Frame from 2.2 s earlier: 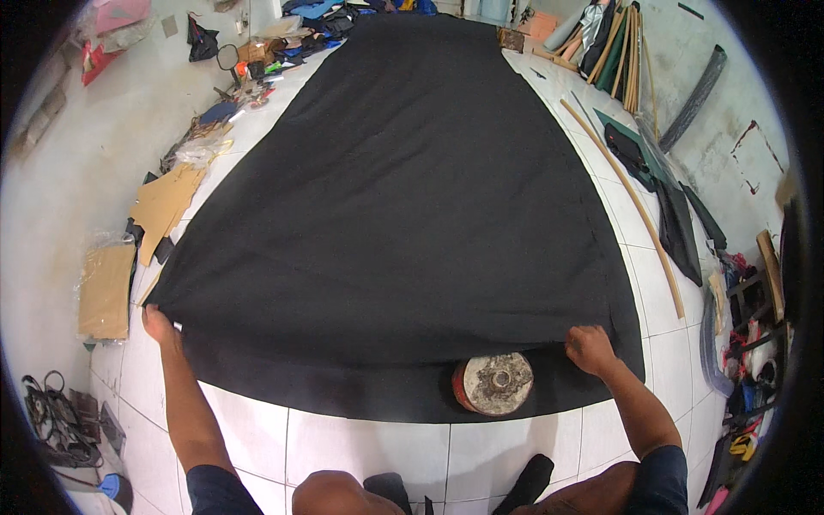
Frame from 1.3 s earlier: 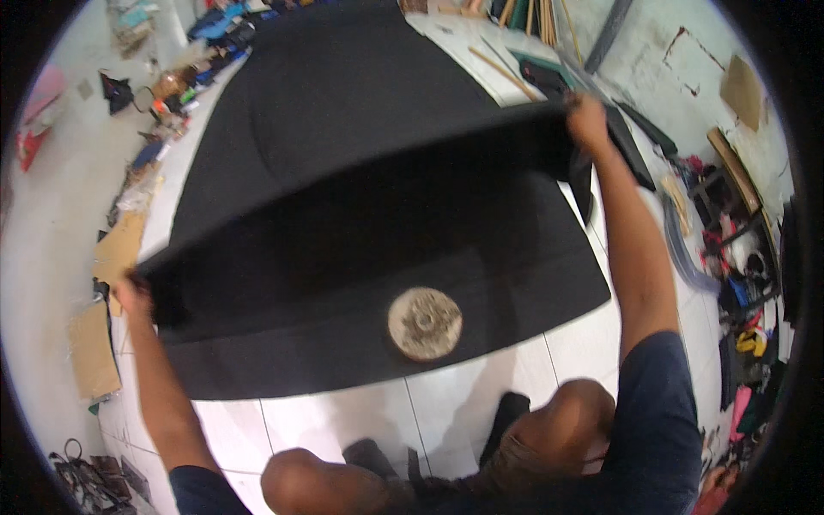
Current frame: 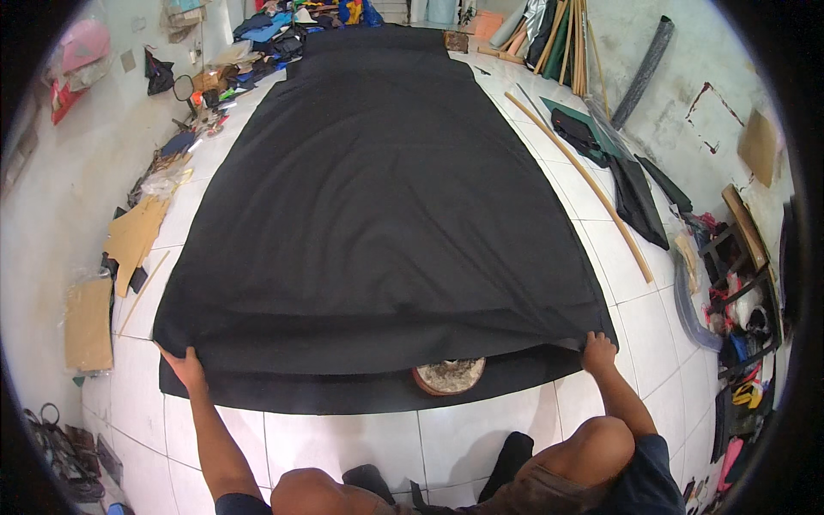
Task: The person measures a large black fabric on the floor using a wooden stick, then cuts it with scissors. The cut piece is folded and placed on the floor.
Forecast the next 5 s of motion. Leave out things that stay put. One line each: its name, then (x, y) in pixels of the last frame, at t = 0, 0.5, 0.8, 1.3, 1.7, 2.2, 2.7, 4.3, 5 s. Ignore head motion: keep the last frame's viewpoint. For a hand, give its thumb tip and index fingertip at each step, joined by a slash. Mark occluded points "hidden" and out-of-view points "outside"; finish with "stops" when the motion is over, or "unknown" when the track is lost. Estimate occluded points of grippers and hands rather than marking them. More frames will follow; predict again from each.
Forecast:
large black fabric sheet: (380, 180) (382, 185) (383, 201) (400, 227) (390, 232) (393, 216) (411, 211) (408, 239) (392, 263)
red cement-filled can weight: (448, 376) (448, 372) (435, 366) (457, 451) (458, 467) stops
left hand: (185, 352)/(164, 346) (269, 377)/(286, 392) (281, 369)/(291, 381) (273, 386)/(276, 387) (264, 387)/(271, 387) (226, 366)/(228, 367) (188, 348)/(191, 346) (231, 393)/(235, 394) (240, 402)/(245, 406)
right hand: (574, 353)/(583, 344) (473, 378)/(471, 344) (435, 373)/(436, 348) (458, 464)/(456, 441) (515, 385)/(524, 394) (589, 317)/(587, 320) (643, 244)/(642, 246) (599, 349)/(602, 359) (591, 344)/(598, 334)

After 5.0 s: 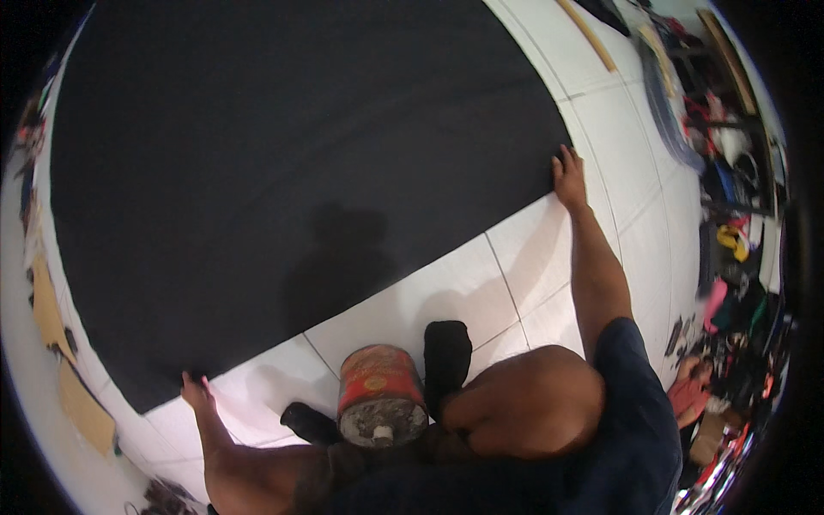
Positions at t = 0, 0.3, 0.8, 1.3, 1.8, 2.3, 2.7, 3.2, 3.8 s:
large black fabric sheet: (264, 109) (243, 118) (211, 92) (211, 92) (165, 130) (149, 162) (125, 173) (152, 166) (145, 171)
left hand: (184, 368)/(192, 367) (187, 363)/(193, 366) (186, 408)/(189, 420) (330, 486)/(330, 496) (164, 361)/(178, 367) (131, 385)/(138, 383) (119, 402)/(111, 403) (146, 384)/(148, 389) (135, 375)/(127, 384)
right hand: (554, 158)/(564, 144) (555, 160)/(566, 148) (519, 279)/(518, 261) (573, 233)/(577, 225) (285, 271)/(273, 239) (304, 303)/(275, 259) stops

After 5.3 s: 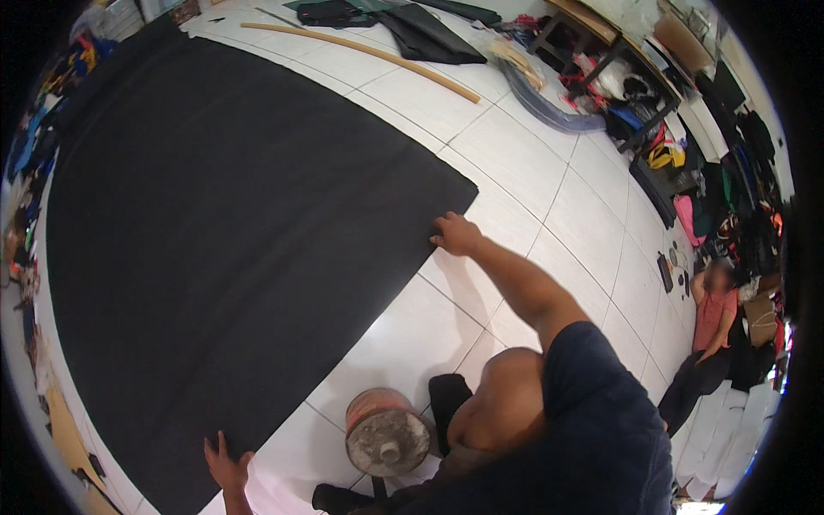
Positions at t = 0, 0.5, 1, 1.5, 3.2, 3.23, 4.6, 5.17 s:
red cement-filled can weight: (386, 433) (386, 433) (386, 433) (379, 430) (279, 342) stops
left hand: (252, 461)/(216, 435) (244, 470)/(211, 442) (252, 462)/(217, 437) (261, 453)/(223, 424) (97, 352)/(106, 378) (114, 305)/(124, 338) outside/(271, 10) outside
right hand: (431, 243)/(435, 226) (443, 206)/(454, 189) (376, 307)/(366, 286) (398, 441)/(379, 427) (647, 275)/(650, 295) (642, 239)/(646, 258) outside outside

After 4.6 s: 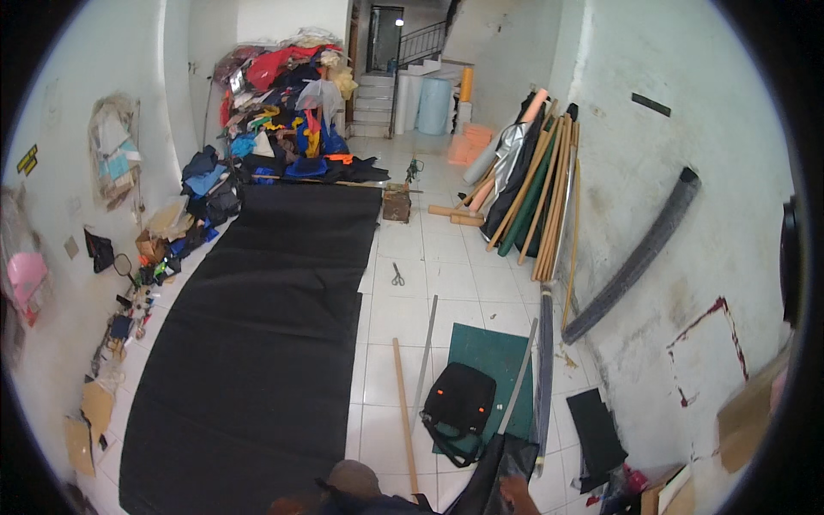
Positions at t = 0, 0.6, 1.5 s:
left hand: (309, 492)/(302, 495) (319, 344)/(312, 348) (353, 325)/(347, 336)
right hand: (498, 481)/(502, 487) (425, 390)/(431, 397) (417, 248)/(422, 253)

